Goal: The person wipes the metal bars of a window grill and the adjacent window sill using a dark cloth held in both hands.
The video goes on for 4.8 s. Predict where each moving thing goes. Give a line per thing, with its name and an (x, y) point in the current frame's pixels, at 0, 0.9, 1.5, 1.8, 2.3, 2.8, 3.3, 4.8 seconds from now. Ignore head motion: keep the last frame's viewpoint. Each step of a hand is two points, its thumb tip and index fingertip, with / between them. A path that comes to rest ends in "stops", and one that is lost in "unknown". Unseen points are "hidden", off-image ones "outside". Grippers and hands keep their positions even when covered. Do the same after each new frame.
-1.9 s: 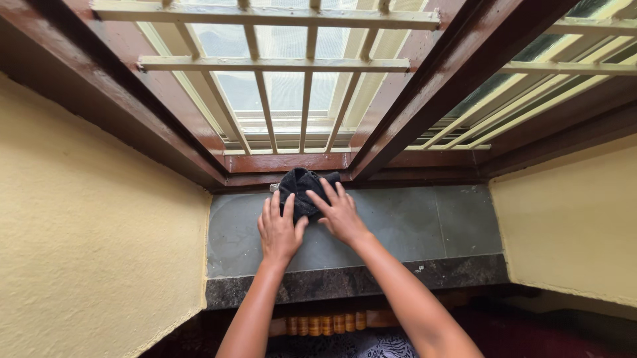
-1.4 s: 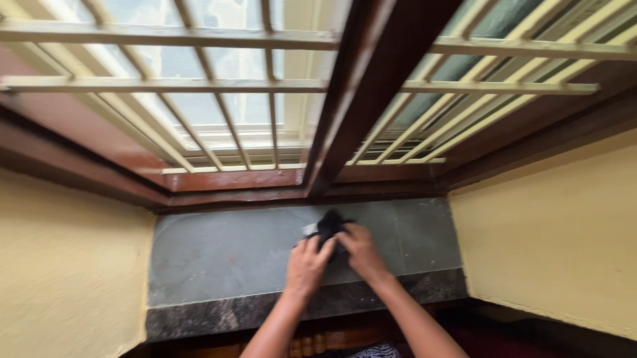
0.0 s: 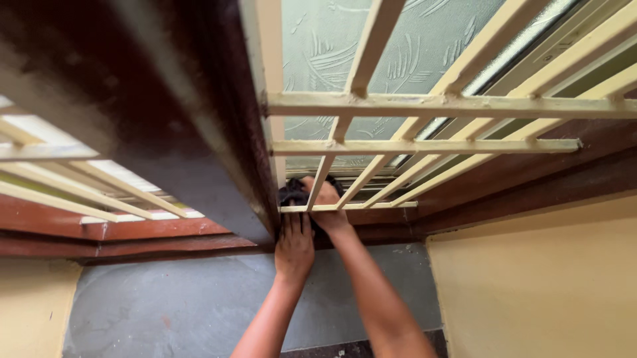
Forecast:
dark cloth: (297, 196) (308, 192) (347, 194) (365, 195) (299, 191) (310, 238) (306, 283) (226, 323)
left hand: (312, 229)/(302, 207) (332, 225)/(316, 203) (380, 208)/(368, 177) (375, 213)/(362, 178) (316, 223)/(302, 202) (313, 280)/(315, 254) (292, 298)/(270, 279) outside/(225, 323)
right hand: (307, 192)/(308, 184) (325, 189)/(327, 174) (377, 180)/(380, 170) (371, 178)/(378, 173) (307, 188)/(310, 181) (325, 239)/(332, 225) (339, 262)/(351, 261) (287, 332)/(277, 316)

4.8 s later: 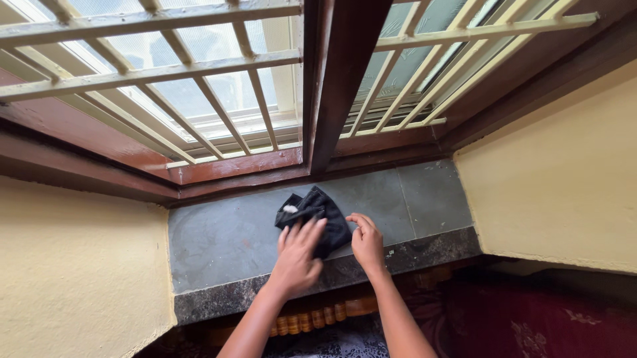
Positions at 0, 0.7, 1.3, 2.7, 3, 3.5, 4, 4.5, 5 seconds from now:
dark cloth: (317, 219) (309, 223) (397, 144) (408, 114) (405, 109) (405, 112) (406, 114) (346, 123) (352, 115)
left hand: (320, 259)/(316, 217) (307, 233)/(278, 214) (391, 172)/(391, 146) (407, 120)/(404, 110) (418, 135)/(411, 110) (422, 123)/(417, 95) (400, 110)/(398, 95) (375, 172)/(369, 145) (365, 155)/(363, 134)
right hand: (361, 227)/(350, 216) (317, 227)/(327, 199) (413, 149)/(421, 138) (411, 99)/(412, 94) (414, 98)/(414, 88) (422, 102)/(430, 95) (415, 110)/(419, 108) (350, 126)/(347, 115) (362, 126)/(358, 109)

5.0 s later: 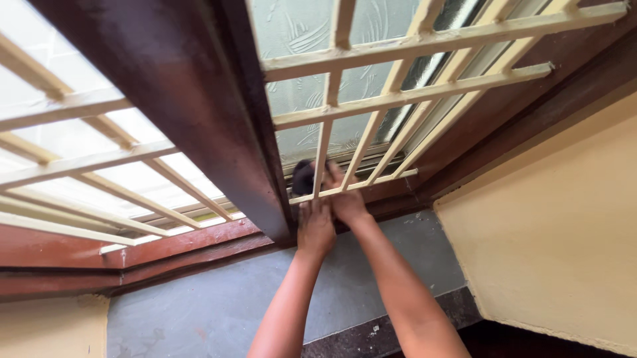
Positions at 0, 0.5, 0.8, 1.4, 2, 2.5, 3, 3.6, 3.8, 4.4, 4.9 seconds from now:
dark cloth: (307, 177) (310, 169) (343, 164) (303, 183) (331, 172) (326, 209) (280, 293) (118, 320) (124, 343) (122, 243) (186, 220)
left hand: (325, 219)/(321, 196) (328, 203)/(324, 179) (349, 207)/(348, 181) (337, 218)/(317, 190) (349, 206)/(348, 187) (315, 235)/(322, 220) (239, 331)/(250, 309) (128, 355)/(105, 337) outside/(102, 355) (124, 278)/(113, 256) (169, 263)/(164, 229)
right hand: (318, 188)/(312, 170) (322, 174)/(323, 161) (350, 174)/(356, 170) (316, 190)/(309, 172) (349, 179)/(350, 170) (342, 247)/(341, 227) (326, 307)/(322, 296) (126, 355)/(112, 318) outside/(115, 351) (118, 263)/(125, 230) (192, 209)/(198, 196)

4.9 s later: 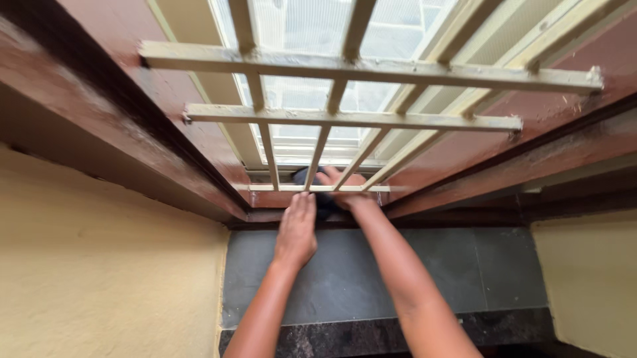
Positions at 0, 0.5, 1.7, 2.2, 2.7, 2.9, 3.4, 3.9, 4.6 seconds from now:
dark cloth: (318, 191) (288, 194) (327, 232) (352, 220) (358, 273) (329, 312) (278, 268) (250, 269) (390, 258)
left hand: (304, 228)/(308, 196) (290, 226)/(281, 201) (310, 246)/(301, 226) (363, 263)/(355, 229) (352, 306)/(346, 265) (311, 328)/(312, 293) (295, 311)/(293, 277) (251, 310)/(227, 282) (398, 287)/(383, 255)
right hand: (322, 181)/(323, 170) (285, 182)/(289, 170) (337, 240)/(343, 213) (361, 221)/(368, 199) (347, 259)/(348, 242) (328, 307)/(329, 280) (302, 286)/(301, 260) (236, 295)/(235, 267) (394, 271)/(396, 250)

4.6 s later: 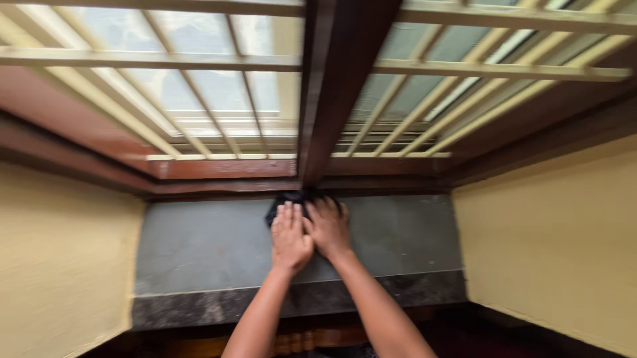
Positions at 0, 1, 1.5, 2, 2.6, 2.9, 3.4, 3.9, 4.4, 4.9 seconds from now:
dark cloth: (302, 209) (454, 256) (269, 218) (164, 315) hidden hidden hidden outside hidden hidden
left hand: (306, 235)/(294, 206) (446, 273)/(451, 251) (258, 257)/(260, 227) (155, 304)/(134, 256) unknown
right hand: (303, 221)/(309, 202) (441, 268)/(463, 259) (260, 243)/(280, 222) (144, 291)/(156, 292) unknown

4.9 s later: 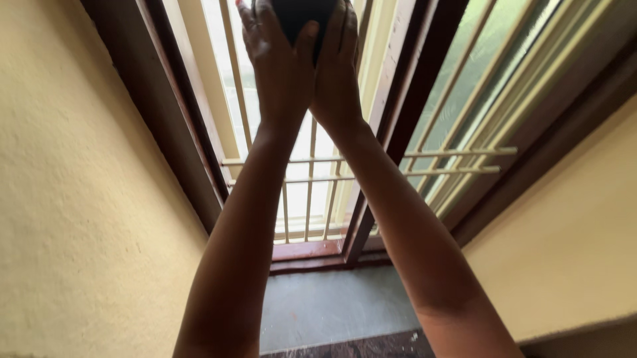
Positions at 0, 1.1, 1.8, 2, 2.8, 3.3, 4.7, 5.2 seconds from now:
dark cloth: (302, 16) (296, 85) (297, 139) (299, 148) (383, 8) (365, 90) (361, 187) (350, 224)
left hand: (305, 17)/outside (296, 67)/(271, 72) (301, 130)/(276, 134) (293, 148)/(278, 148) (417, 70)/(390, 15) (385, 152)/(372, 128) (362, 188)/(354, 172) (347, 231)/(350, 210)
right hand: (292, 51)/(343, 4) (303, 86)/(316, 70) (304, 139)/(318, 128) (305, 150)/(320, 133) (405, 12)/outside (372, 109)/(368, 95) (353, 218)/(361, 190) (360, 248)/(351, 230)

